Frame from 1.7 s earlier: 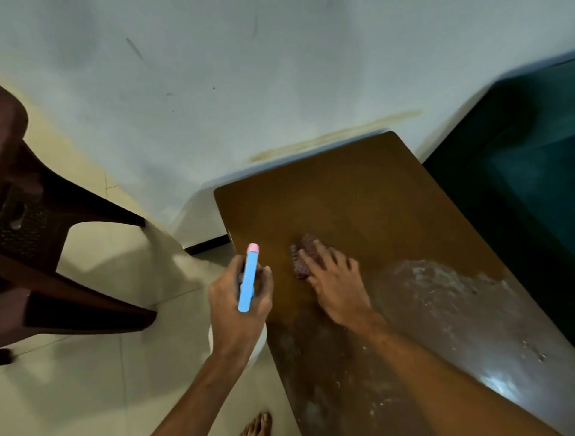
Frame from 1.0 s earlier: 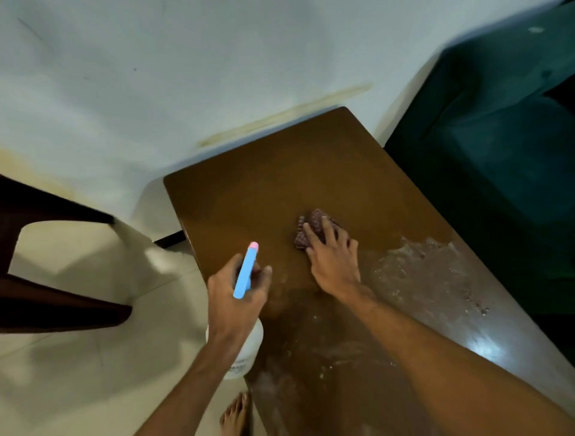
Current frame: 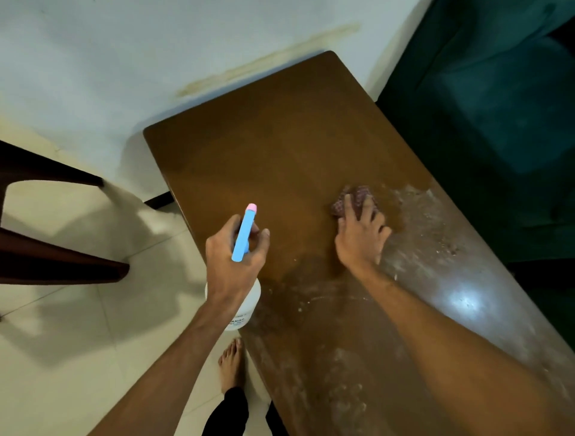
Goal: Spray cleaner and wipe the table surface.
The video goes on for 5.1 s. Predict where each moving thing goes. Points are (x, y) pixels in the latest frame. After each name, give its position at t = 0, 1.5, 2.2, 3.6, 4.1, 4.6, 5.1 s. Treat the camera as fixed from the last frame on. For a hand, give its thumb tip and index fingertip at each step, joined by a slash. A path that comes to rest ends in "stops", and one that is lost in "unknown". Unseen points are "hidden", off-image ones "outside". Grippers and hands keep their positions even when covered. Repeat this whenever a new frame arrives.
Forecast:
white spray bottle with blue trigger head: (237, 270) (322, 234) (173, 290) (337, 317) (364, 302) (396, 299) (388, 314)
maroon checkered cloth: (354, 204) (430, 193) (233, 262) (464, 261) (411, 224) (476, 256) (497, 278)
left hand: (269, 228)/(258, 228) (357, 204)/(348, 202) (200, 250)/(192, 248) (371, 281)/(362, 280) (398, 271)/(388, 266) (434, 271)/(426, 267) (423, 281)/(417, 284)
right hand: (344, 219)/(353, 196) (414, 203)/(427, 186) (237, 287)/(218, 267) (449, 274)/(462, 253) (404, 239)/(407, 213) (456, 265)/(472, 243) (480, 289)/(497, 269)

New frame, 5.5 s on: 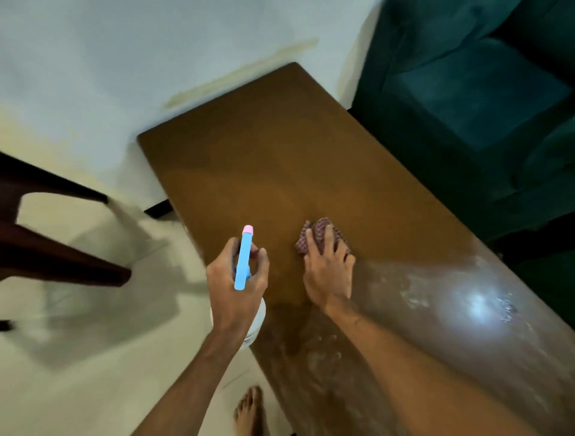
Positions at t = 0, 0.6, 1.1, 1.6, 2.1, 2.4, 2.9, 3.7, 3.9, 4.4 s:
white spray bottle with blue trigger head: (241, 288) (160, 358) (255, 351) (327, 342) (385, 327) (412, 322) (392, 332) (202, 417) (198, 429) (199, 404)
maroon checkered cloth: (320, 237) (293, 267) (331, 293) (379, 270) (515, 275) (464, 260) (475, 266) (292, 290) (255, 342) (277, 274)
left hand: (266, 249)/(259, 253) (184, 311)/(176, 319) (287, 310)/(277, 309) (360, 304)/(347, 297) (416, 291)/(408, 292) (447, 289)/(437, 285) (424, 296)/(416, 297) (219, 359)/(214, 367) (216, 370)/(210, 382) (223, 352)/(213, 348)
right hand: (308, 257)/(311, 231) (294, 288)/(289, 260) (332, 315)/(325, 285) (374, 289)/(373, 261) (503, 288)/(514, 267) (454, 275)/(461, 250) (460, 280)/(470, 257) (284, 312)/(281, 282) (261, 374)/(238, 346) (273, 293)/(271, 265)

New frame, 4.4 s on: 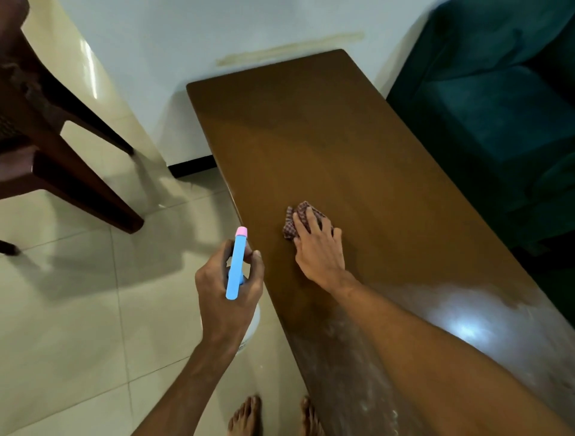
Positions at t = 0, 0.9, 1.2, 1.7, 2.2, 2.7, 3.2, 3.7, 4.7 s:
white spray bottle with blue trigger head: (234, 293) (216, 270) (233, 276) (266, 308) (258, 317) (228, 298) (281, 284) (402, 302) (295, 342)
maroon checkered cloth: (303, 221) (289, 249) (292, 230) (322, 234) (281, 243) (246, 209) (368, 225) (425, 260) (310, 325)
left hand: (261, 253)/(252, 249) (243, 233)/(233, 228) (261, 239)/(252, 238) (296, 264)/(287, 269) (283, 273)/(274, 269) (253, 258)/(243, 253) (307, 247)/(302, 249) (435, 272)/(428, 270) (319, 293)/(315, 296)
right hand: (296, 238)/(298, 213) (293, 269)/(285, 241) (288, 246)/(287, 224) (321, 244)/(320, 223) (291, 260)/(278, 237) (249, 224)/(243, 203) (366, 242)/(365, 218) (428, 279)/(423, 250) (302, 373)/(290, 332)

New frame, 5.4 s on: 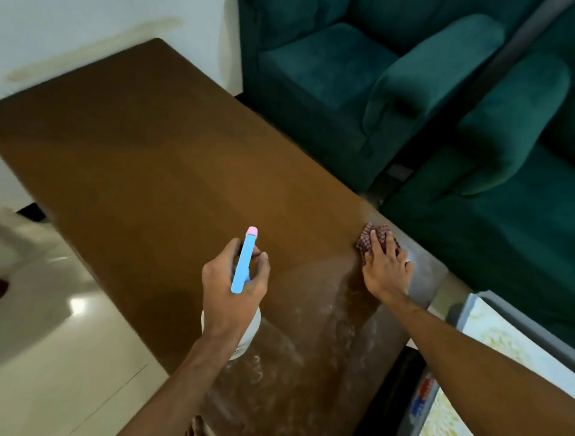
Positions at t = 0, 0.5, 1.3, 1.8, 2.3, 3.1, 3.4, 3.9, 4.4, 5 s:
white spray bottle with blue trigger head: (236, 294) (284, 291) (275, 209) (245, 182) (304, 235) (268, 293) (207, 294) (155, 305) (140, 325) (68, 319)
maroon checkered cloth: (376, 240) (331, 232) (371, 209) (300, 178) (418, 277) (381, 323) (291, 279) (300, 316) (320, 387) (184, 325)
left hand: (267, 254)/(261, 254) (318, 260)/(311, 254) (308, 188)/(303, 186) (280, 167)/(275, 164) (345, 226)/(341, 222) (313, 276)/(306, 278) (260, 280)/(251, 278) (210, 293)/(202, 290) (197, 316)/(190, 314) (131, 308)/(119, 305)
right hand: (369, 254)/(375, 233) (327, 246)/(326, 222) (357, 221)/(372, 202) (293, 195)/(296, 174) (400, 284)/(420, 268) (358, 333)/(383, 313) (275, 301)/(285, 268) (279, 330)/(303, 304) (298, 395)/(326, 378) (158, 357)/(174, 312)

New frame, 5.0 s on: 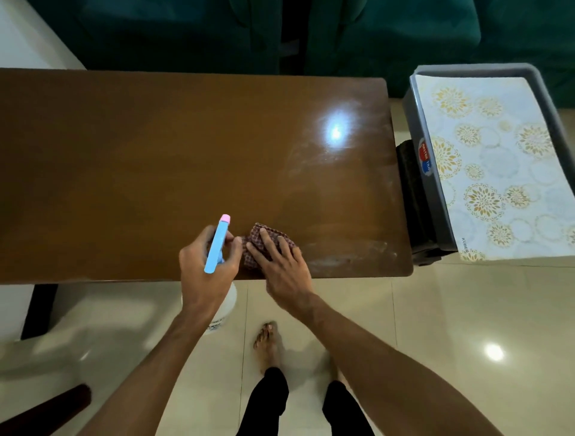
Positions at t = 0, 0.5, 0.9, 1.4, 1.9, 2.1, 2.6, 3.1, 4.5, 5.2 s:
white spray bottle with blue trigger head: (212, 274) (283, 295) (266, 305) (308, 296) (309, 277) (283, 264) (217, 228) (245, 200) (305, 136) (302, 111)
maroon checkered cloth: (266, 245) (390, 247) (295, 255) (402, 247) (339, 240) (366, 224) (294, 196) (298, 178) (378, 129) (347, 79)
left hand: (240, 238)/(233, 242) (309, 258)/(304, 261) (290, 266)/(282, 267) (336, 264)/(328, 263) (337, 248)/(330, 248) (309, 233)/(303, 232) (238, 194)/(233, 197) (270, 169)/(265, 169) (321, 107)/(318, 109) (317, 84)/(315, 85)
right hand: (269, 275)/(253, 243) (380, 266)/(387, 240) (292, 289)/(277, 255) (397, 264)/(402, 240) (333, 268)/(328, 236) (357, 246)/(363, 219) (294, 221)/(288, 190) (294, 201)/(288, 171) (370, 150)/(378, 124) (342, 100)/(342, 72)

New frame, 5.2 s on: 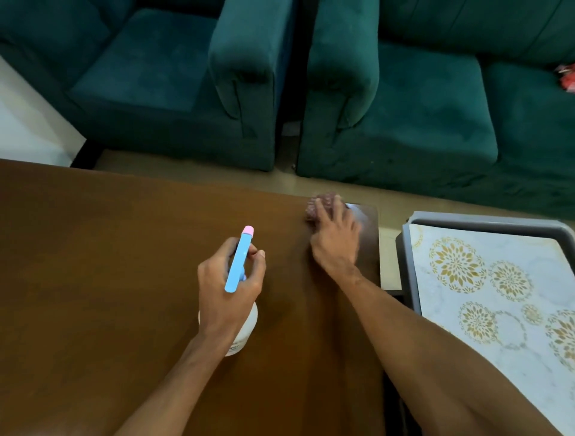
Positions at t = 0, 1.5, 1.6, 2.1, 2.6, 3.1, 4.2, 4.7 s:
white spray bottle with blue trigger head: (232, 291) (69, 315) (10, 317) outside outside outside outside outside
maroon checkered cloth: (325, 209) (224, 229) (200, 226) (44, 192) outside outside outside outside
left hand: (262, 251)/(257, 254) (98, 259)/(88, 266) (43, 259)/(26, 264) outside outside outside outside outside
right hand: (317, 232)/(321, 200) (217, 258)/(217, 221) (194, 258)/(195, 222) (41, 213)/(39, 184) outside outside outside outside

